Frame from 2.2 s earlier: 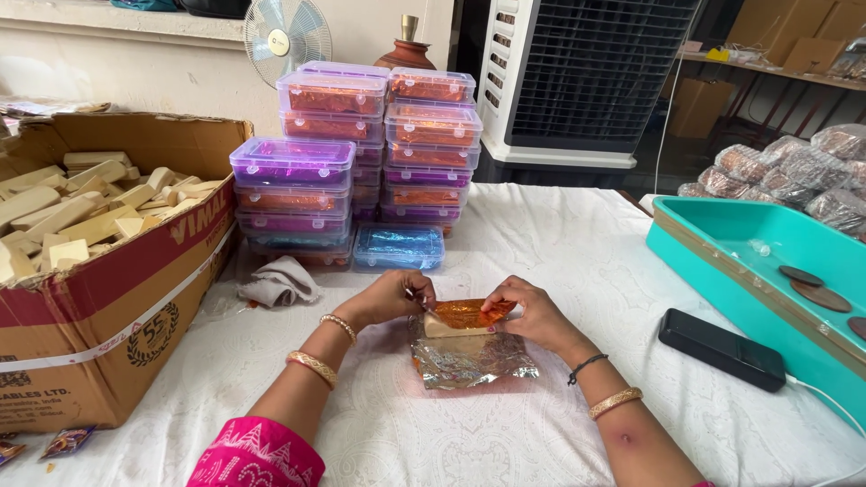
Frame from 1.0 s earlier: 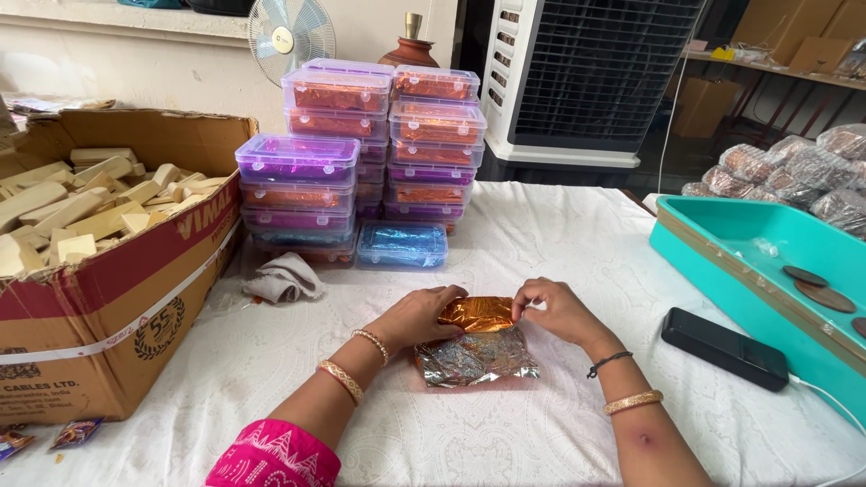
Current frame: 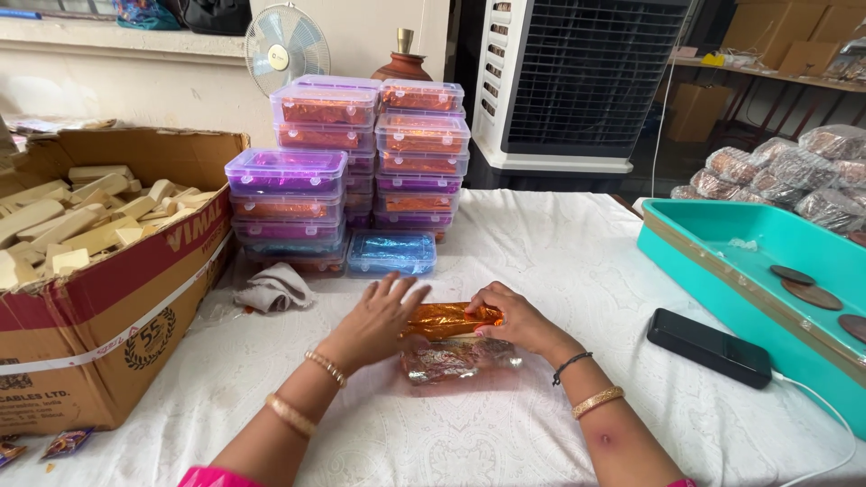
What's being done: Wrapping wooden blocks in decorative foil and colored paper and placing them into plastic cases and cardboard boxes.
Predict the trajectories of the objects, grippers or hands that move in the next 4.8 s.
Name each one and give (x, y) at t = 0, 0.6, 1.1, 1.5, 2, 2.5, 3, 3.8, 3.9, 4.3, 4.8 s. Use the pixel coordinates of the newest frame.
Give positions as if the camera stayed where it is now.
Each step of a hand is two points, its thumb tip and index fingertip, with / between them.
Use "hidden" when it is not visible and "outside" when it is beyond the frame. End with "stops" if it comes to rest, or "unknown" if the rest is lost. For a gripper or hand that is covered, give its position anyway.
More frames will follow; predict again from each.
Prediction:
orange foil wrapper with silver lining: (457, 335) (472, 324) (454, 315) (453, 313) (449, 315) (450, 318) (448, 322) (456, 321) (458, 321) (459, 322) (459, 315)
left hand: (430, 346)/(429, 286) (448, 315)/(444, 316) (436, 288)/(430, 288) (436, 289)/(432, 287) (433, 294)/(426, 288) (432, 301)/(424, 296) (424, 301)/(425, 295) (442, 344)/(437, 305) (441, 344)/(432, 304) (438, 343)/(431, 308) (440, 333)/(431, 305)
right hand: (476, 336)/(470, 317) (479, 331)/(467, 319) (484, 317)/(475, 301) (471, 318)/(477, 298) (469, 309)/(477, 307) (470, 302)/(476, 293) (477, 303)/(462, 308) (480, 302)/(473, 310) (482, 302)/(479, 309) (491, 309)/(491, 303) (475, 325)/(472, 303)

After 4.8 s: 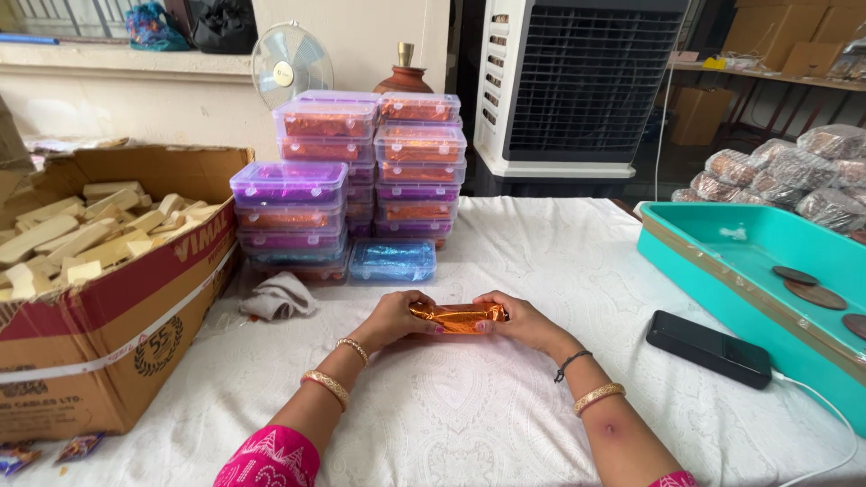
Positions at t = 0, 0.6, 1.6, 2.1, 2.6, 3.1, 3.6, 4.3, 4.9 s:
orange foil wrapper with silver lining: (459, 318) (556, 284) (568, 292) stops
pair of thin wooden blocks: hidden hidden hidden hidden (90, 245) (100, 222) (112, 196) (495, 319) (495, 334)
left hand: (440, 336)/(431, 309) (544, 283)/(521, 286) (431, 291)/(417, 285) (161, 256)/(141, 260) (113, 215)/(106, 215) (149, 277)/(164, 272) (120, 156)/(102, 168) (481, 353)/(489, 324) (170, 238)/(155, 232)
right hand: (474, 328)/(472, 307) (583, 274)/(601, 276) (549, 271)/(545, 286) (532, 278)/(531, 295) (528, 284)/(527, 302) (528, 288)/(528, 303) (523, 288)/(525, 306) (499, 327)/(490, 307) (506, 345)/(513, 326)

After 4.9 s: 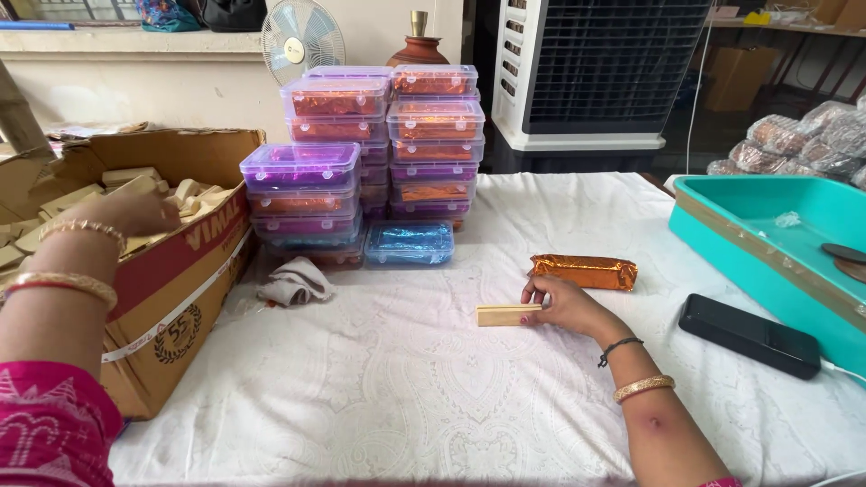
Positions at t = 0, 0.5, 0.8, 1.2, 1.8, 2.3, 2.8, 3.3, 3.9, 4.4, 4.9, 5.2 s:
pale wooden block: hidden hidden hidden (131, 192) (371, 180) (505, 283) (463, 267) stops
white wiping cloth: (296, 281) (296, 281) (296, 281) (296, 281) (296, 281) (296, 281) (284, 283) (410, 255) (527, 283) (505, 280) (516, 281) (534, 287)
left hand: (182, 222)/(168, 217) (177, 231)/(148, 239) (175, 236)/(142, 240) (158, 234)/(171, 214) (335, 192)/(342, 167) (483, 293)/(485, 286) (343, 261)/(343, 265) (412, 252)/(410, 238) (494, 315)/(488, 293) (501, 315)/(504, 306) (488, 313)/(494, 297) (484, 316)/(475, 299)
right hand: (520, 326)/(527, 307) (520, 323)/(525, 306) (521, 327)/(521, 307) (523, 318)/(525, 297) (527, 311)/(524, 296) (527, 310)/(530, 288) (529, 309)/(527, 286) (526, 284)/(529, 276) (535, 277)/(530, 285) (508, 297)/(512, 295) (511, 297)/(520, 300) (529, 289)/(550, 296)

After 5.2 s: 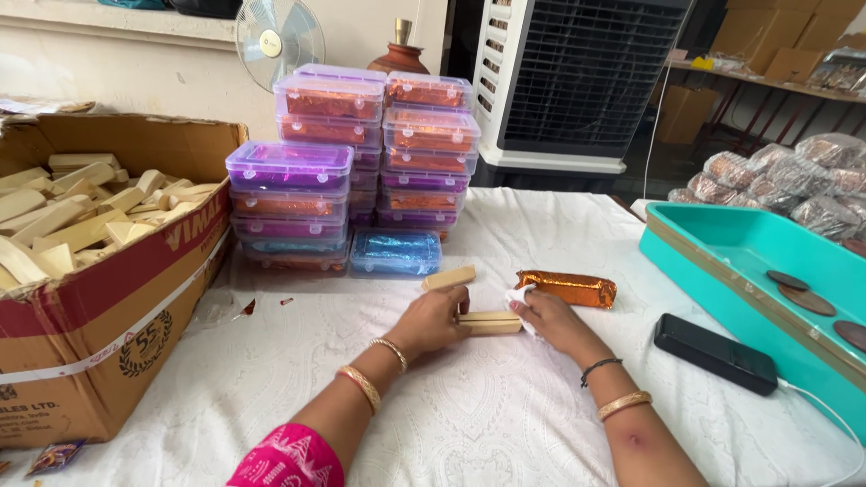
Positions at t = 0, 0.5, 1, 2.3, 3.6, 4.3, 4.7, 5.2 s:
pair of thin wooden blocks: (489, 323) (477, 333) (477, 333) (477, 333) (477, 333) (488, 334) (479, 286) (477, 303)
pale wooden block: (449, 277) (454, 279) (475, 292) (472, 310) (474, 309) (480, 316) stops
white wiping cloth: (522, 303) (516, 317) (512, 281) (543, 311) (531, 317) (529, 315) (536, 307) (539, 308)
left hand: (469, 330)/(460, 312) (440, 301)/(438, 280) (475, 292)/(468, 288) (450, 318)/(457, 300) (442, 318)/(452, 310) (476, 345)/(483, 321) (466, 295)/(459, 281) (456, 314)/(463, 290)
right hand: (511, 304)/(530, 313) (504, 299)/(523, 327) (508, 286)/(513, 279) (530, 282)/(549, 304) (516, 312)/(526, 302) (512, 303)/(516, 305) (529, 287)/(527, 295) (530, 281)/(537, 298)

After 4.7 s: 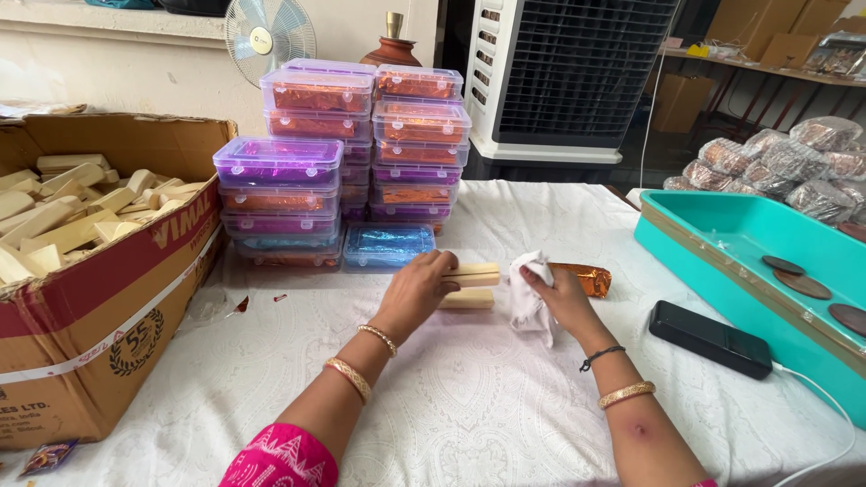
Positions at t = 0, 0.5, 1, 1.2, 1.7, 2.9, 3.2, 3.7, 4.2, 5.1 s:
pair of thin wooden blocks: (471, 275) (470, 292) (469, 292) (468, 291) (457, 301) stops
white wiping cloth: (529, 295) (532, 295) (532, 294) (530, 293) (516, 326) (254, 308) stops
left hand: (458, 285)/(451, 271) (449, 304)/(456, 279) (454, 304)/(457, 279) (452, 306)/(454, 279) (506, 326)/(511, 304) outside outside outside outside outside
right hand: (522, 275)/(521, 283) (523, 269)/(530, 286) (536, 260)/(538, 295) (535, 263)/(543, 299) (541, 268)/(505, 279) (520, 255)/(500, 278) (515, 328)/(496, 323) (493, 354)/(495, 363) (490, 324)/(498, 329) (490, 323)/(500, 329)

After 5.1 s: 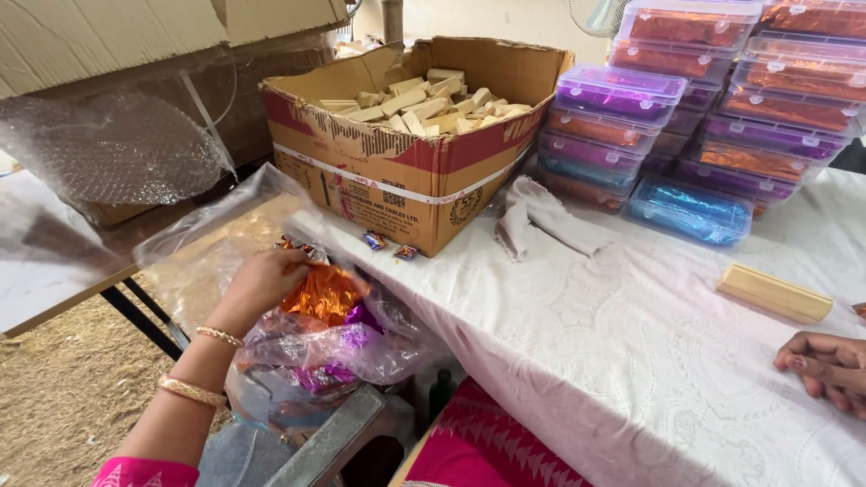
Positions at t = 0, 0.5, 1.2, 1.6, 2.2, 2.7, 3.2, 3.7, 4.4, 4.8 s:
large crumpled orange foil sheet: (322, 292) (306, 224) (451, 293) (583, 334) (694, 300) (774, 287) (771, 276) (782, 285) (772, 291) (767, 288)
small orange foil piece: hidden hidden hidden hidden (599, 305) (419, 273) (271, 300) (254, 289) (288, 282) (287, 283)
left hand: (304, 272)/(305, 266) (242, 208)/(250, 225) (469, 357)/(471, 336) (458, 338)/(451, 309) (592, 342)/(598, 300) (367, 267)/(371, 255) (280, 280)/(274, 274) (315, 278)/(307, 267) (314, 323)/(307, 308) (309, 321)/(308, 318)
right hand: (776, 351)/(785, 366) (781, 356)/(787, 369) (596, 397)/(591, 297) (635, 362)/(594, 315) (736, 302)/(726, 257) (804, 300)/(801, 278) (802, 296)/(792, 287) (809, 305)/(804, 301) (802, 313)/(795, 310) (795, 309)/(789, 313)

